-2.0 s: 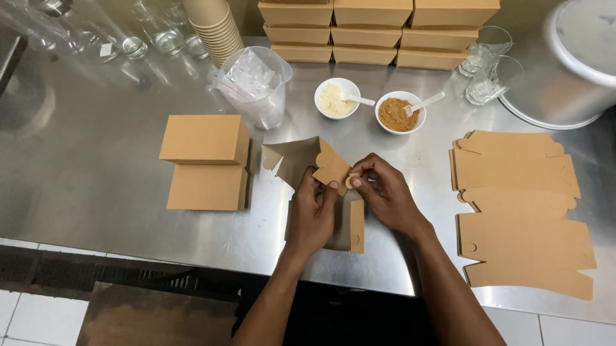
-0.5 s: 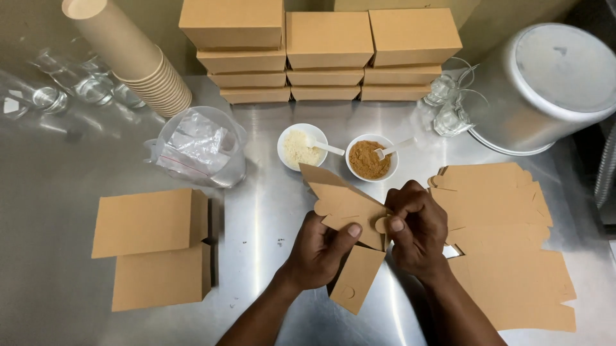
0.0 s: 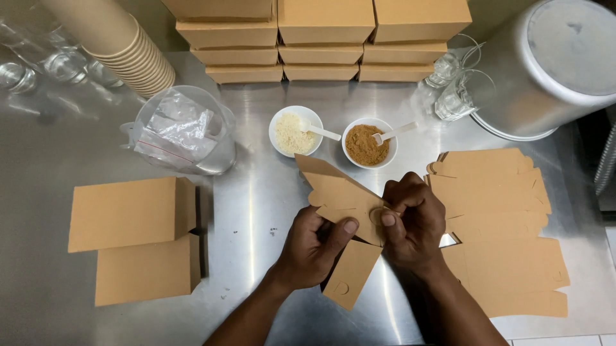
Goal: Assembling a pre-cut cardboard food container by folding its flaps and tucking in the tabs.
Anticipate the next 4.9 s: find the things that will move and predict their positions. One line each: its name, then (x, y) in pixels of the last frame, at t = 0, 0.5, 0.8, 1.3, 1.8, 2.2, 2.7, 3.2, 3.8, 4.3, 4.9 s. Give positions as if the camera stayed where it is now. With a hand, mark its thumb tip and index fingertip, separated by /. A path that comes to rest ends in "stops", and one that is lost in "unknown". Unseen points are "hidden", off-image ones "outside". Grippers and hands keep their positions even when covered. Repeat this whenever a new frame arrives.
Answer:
partly folded brown cardboard food box: (345, 226) (344, 227) (343, 225) (344, 226) (343, 226) (342, 223) (341, 223) (341, 221) (341, 223) (346, 223) (359, 226)
left hand: (354, 222)/(358, 227) (355, 224)/(366, 215) (353, 223)/(360, 213) (355, 224)/(363, 211) (354, 224)/(363, 212) (352, 219)/(357, 210) (351, 220)/(360, 212) (348, 218)/(354, 196) (352, 219)/(360, 196) (352, 233)/(362, 204) (357, 229)/(368, 220)
right hand: (388, 212)/(396, 215) (384, 213)/(394, 216) (381, 210)/(392, 216) (378, 208)/(391, 215) (376, 211)/(386, 214) (386, 210)/(384, 208) (373, 208)/(382, 210) (370, 206)/(395, 198) (371, 201)/(399, 201) (377, 206)/(404, 208) (391, 204)/(405, 190)

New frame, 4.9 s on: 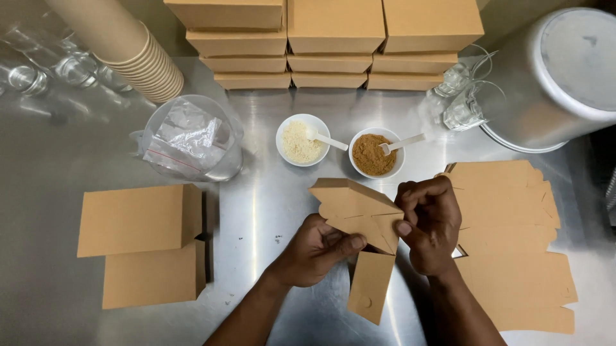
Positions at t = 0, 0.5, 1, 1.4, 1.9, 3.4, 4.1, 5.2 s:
partly folded brown cardboard food box: (364, 238) (352, 254) (334, 262) (324, 259) (324, 256) (340, 254) (342, 249) (352, 258)
left hand: (362, 241)/(373, 232) (355, 233)/(367, 243) (347, 231)/(347, 247) (339, 231)/(339, 244) (339, 225)/(345, 233) (350, 228)/(349, 232) (352, 224)/(348, 216) (364, 241)/(376, 218)
right hand: (397, 218)/(411, 204) (390, 238)/(401, 235) (369, 228)/(360, 199) (368, 222)/(354, 205) (380, 218)/(350, 217) (384, 206)/(370, 196) (372, 204)/(371, 198) (368, 213)/(367, 209)

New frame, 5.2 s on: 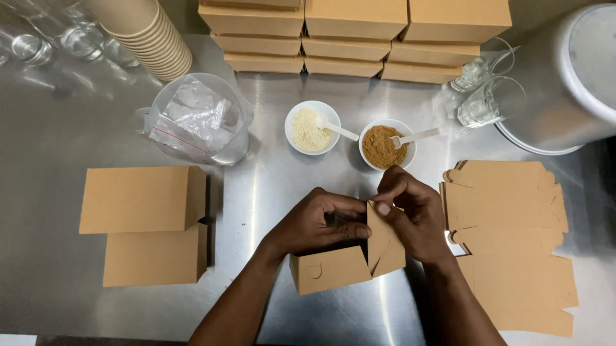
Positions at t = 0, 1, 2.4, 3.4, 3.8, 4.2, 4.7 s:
partly folded brown cardboard food box: (358, 252) (353, 247) (357, 250) (346, 224) (343, 222) (340, 212) (349, 194)
left hand: (372, 235)/(386, 213) (355, 220)/(374, 210) (357, 215)/(373, 207) (350, 195)/(356, 198) (349, 194)/(353, 196) (358, 209)/(367, 199) (361, 208)/(371, 174)
right hand: (378, 207)/(376, 203) (376, 202)/(365, 198) (383, 203)/(381, 201) (375, 204)/(376, 158) (372, 199)/(374, 162) (379, 215)/(392, 153) (380, 187)/(398, 153)

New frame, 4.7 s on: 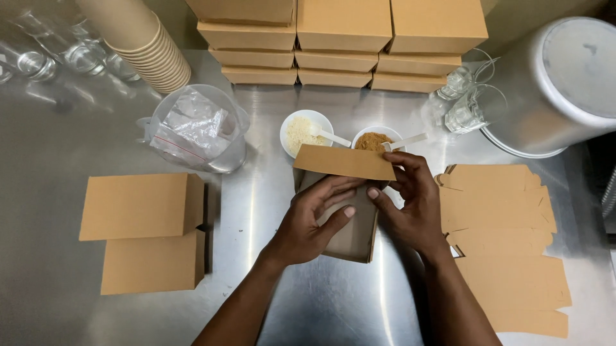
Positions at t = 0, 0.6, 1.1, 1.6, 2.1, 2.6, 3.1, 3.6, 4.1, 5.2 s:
partly folded brown cardboard food box: (343, 197) (331, 190) (304, 198) (297, 204) (304, 200) (321, 198) stops
left hand: (354, 209)/(362, 177) (297, 184)/(307, 144) (280, 165)/(309, 154) (334, 209)/(342, 208) (342, 200)/(352, 199) (352, 202)/(364, 192) (345, 207)/(357, 189) (350, 212)/(360, 186) (351, 214)/(356, 184) (349, 203)/(364, 188)
right hand: (372, 190)/(389, 157) (359, 201)/(390, 178) (341, 228)/(366, 197) (357, 225)/(354, 175) (372, 222)/(360, 178) (377, 209)/(385, 206) (374, 204)/(391, 210) (370, 203)/(391, 209) (367, 207)/(386, 206) (378, 197)/(372, 196)

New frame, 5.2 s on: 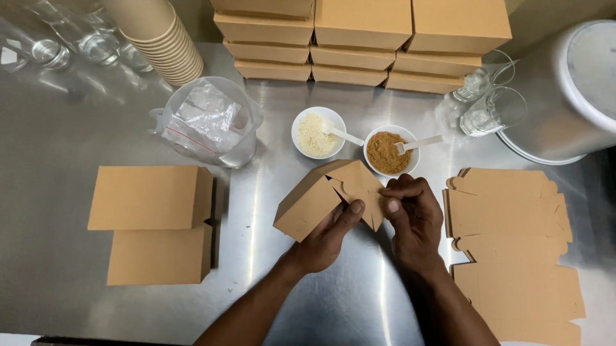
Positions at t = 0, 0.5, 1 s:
left hand: (363, 202)/(379, 189) (370, 215)/(385, 210) (372, 224)/(386, 215)
right hand: (391, 197)/(385, 197) (384, 206)/(391, 192) (385, 203)/(395, 186)

